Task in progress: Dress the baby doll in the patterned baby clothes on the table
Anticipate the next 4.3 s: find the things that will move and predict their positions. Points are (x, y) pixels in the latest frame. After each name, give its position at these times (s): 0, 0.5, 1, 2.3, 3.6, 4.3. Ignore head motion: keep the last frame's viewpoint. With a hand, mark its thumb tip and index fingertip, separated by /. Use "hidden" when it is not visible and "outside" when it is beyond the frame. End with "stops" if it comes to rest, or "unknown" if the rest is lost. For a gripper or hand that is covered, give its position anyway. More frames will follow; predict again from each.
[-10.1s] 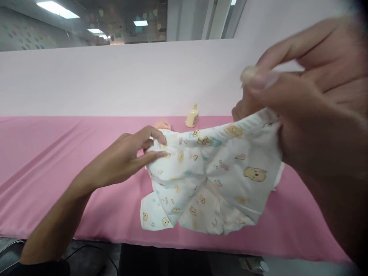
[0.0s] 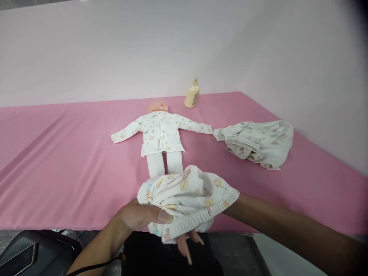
white patterned baby pants: (184, 201) (156, 215) (157, 244) (160, 236) (166, 217) (166, 215)
left hand: (173, 220)/(172, 244) (124, 196)/(122, 216) (130, 213)/(123, 222) (139, 211)/(143, 209) (143, 194)/(154, 181) (149, 188)/(159, 178)

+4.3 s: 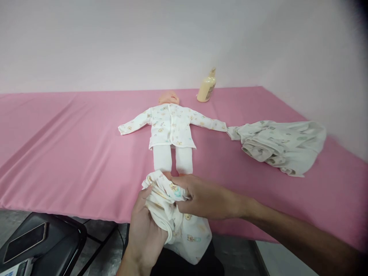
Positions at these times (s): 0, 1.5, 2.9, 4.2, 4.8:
white patterned baby pants: (175, 215) (175, 208) (172, 205) (168, 203) (164, 195)
left hand: (157, 185)/(168, 175) (155, 181)/(166, 171) (159, 181)/(161, 174) (156, 186)/(161, 175) (155, 187)/(156, 172)
right hand: (181, 206)/(177, 202) (179, 197)/(174, 195) (190, 208)/(203, 215) (170, 206)/(166, 192) (168, 188)/(171, 189)

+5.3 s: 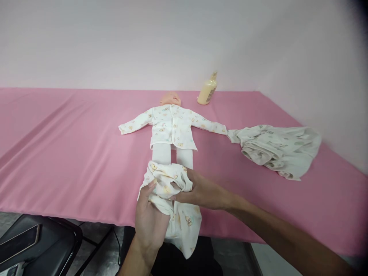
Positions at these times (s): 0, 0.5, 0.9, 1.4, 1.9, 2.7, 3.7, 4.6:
left hand: (156, 178)/(160, 164) (157, 183)/(166, 170) (155, 185)/(163, 171) (162, 182)/(167, 170) (156, 180)/(162, 169) (154, 180)/(159, 169) (162, 190)/(164, 175) (152, 222)/(155, 215)
right hand: (171, 198)/(167, 183) (171, 196)/(172, 195) (177, 187)/(178, 189) (174, 188)/(176, 185) (170, 181)/(171, 181) (168, 180)/(167, 170) (178, 173)/(175, 177) (179, 171)/(175, 163)

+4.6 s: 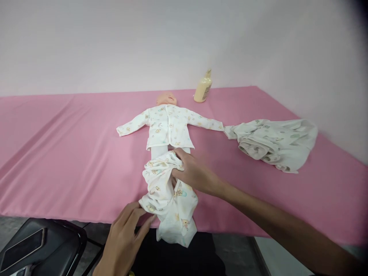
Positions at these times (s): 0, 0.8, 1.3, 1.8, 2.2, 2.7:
white patterned baby pants: (169, 195) (185, 201) (178, 196) (178, 191) (190, 181) (189, 178)
left hand: (151, 220)/(153, 213) (182, 195)/(189, 181) (186, 170)/(173, 168) (188, 162)/(183, 158) (182, 144)/(184, 141) (179, 140)/(178, 146)
right hand: (175, 169)/(171, 162) (191, 183)/(194, 186) (197, 207)/(202, 205) (204, 205)/(209, 215) (218, 162)/(216, 166) (191, 156)/(185, 151)

